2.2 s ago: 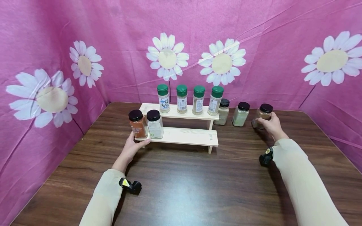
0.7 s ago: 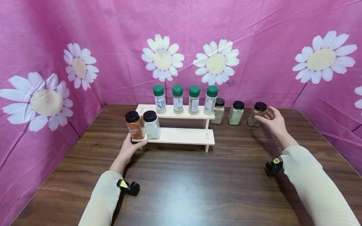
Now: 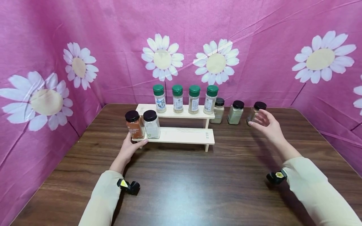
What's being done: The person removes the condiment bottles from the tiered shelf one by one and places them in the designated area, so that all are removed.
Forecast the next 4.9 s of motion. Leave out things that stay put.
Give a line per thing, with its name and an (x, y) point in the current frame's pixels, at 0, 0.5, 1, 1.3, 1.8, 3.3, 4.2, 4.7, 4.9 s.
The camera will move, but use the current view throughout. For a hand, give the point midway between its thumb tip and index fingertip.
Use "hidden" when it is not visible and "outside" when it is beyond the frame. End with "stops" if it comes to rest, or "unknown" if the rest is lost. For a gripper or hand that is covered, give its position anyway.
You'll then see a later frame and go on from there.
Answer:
right hand: (260, 116) (245, 123) (225, 129) (212, 131) (195, 131) (158, 127) (152, 125) stops

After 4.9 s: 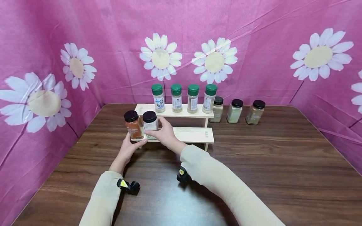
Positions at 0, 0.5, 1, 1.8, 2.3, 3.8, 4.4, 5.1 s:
black-lidded jar of white seasoning: (151, 126) (155, 126) (169, 129) (199, 131) (220, 134) (222, 122) (220, 121) (218, 122)
right hand: (150, 126) (154, 127) (168, 129) (199, 131) (222, 135) (224, 122) (221, 122) (220, 123)

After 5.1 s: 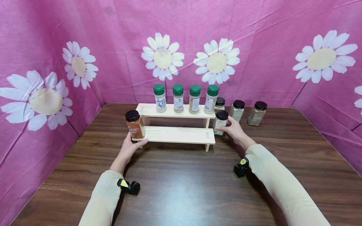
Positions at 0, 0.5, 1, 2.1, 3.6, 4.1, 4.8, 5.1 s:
right hand: (221, 123) (221, 124) (222, 124) (230, 120) (213, 128) (191, 127) (163, 127) (153, 125)

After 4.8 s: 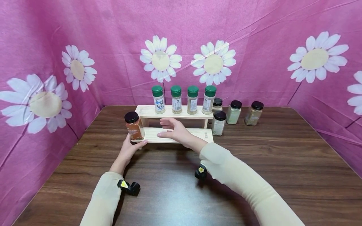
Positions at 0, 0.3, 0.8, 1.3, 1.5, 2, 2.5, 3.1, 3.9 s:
black-lidded jar of orange-red spice: (134, 126) (134, 126) (134, 126) (134, 126) (134, 126) (134, 126) (136, 126) (143, 125) (165, 128)
right hand: (162, 128) (152, 126) (146, 124) (141, 124) (138, 124) (136, 123) (137, 123) (147, 121) (169, 125)

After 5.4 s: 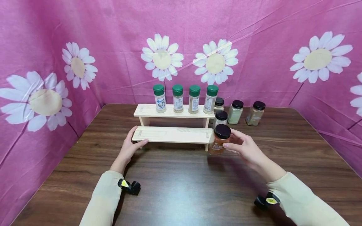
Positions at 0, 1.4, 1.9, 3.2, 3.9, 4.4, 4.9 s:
black-lidded jar of orange-red spice: (219, 139) (241, 127) (240, 124) stops
right hand: (227, 138) (251, 125) (250, 121) (249, 120) (248, 118) (253, 112) (252, 98)

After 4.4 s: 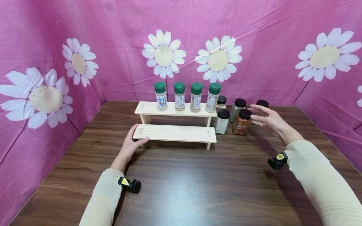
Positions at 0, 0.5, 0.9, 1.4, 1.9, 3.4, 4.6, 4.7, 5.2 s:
green-capped shaker of beige seasoning: (213, 98) (213, 98) (213, 98) (213, 98) (212, 98) (242, 94) (269, 110) (271, 111) (268, 119)
right hand: (256, 111) (255, 97) (241, 93) (222, 93) (216, 93) (247, 87) unknown

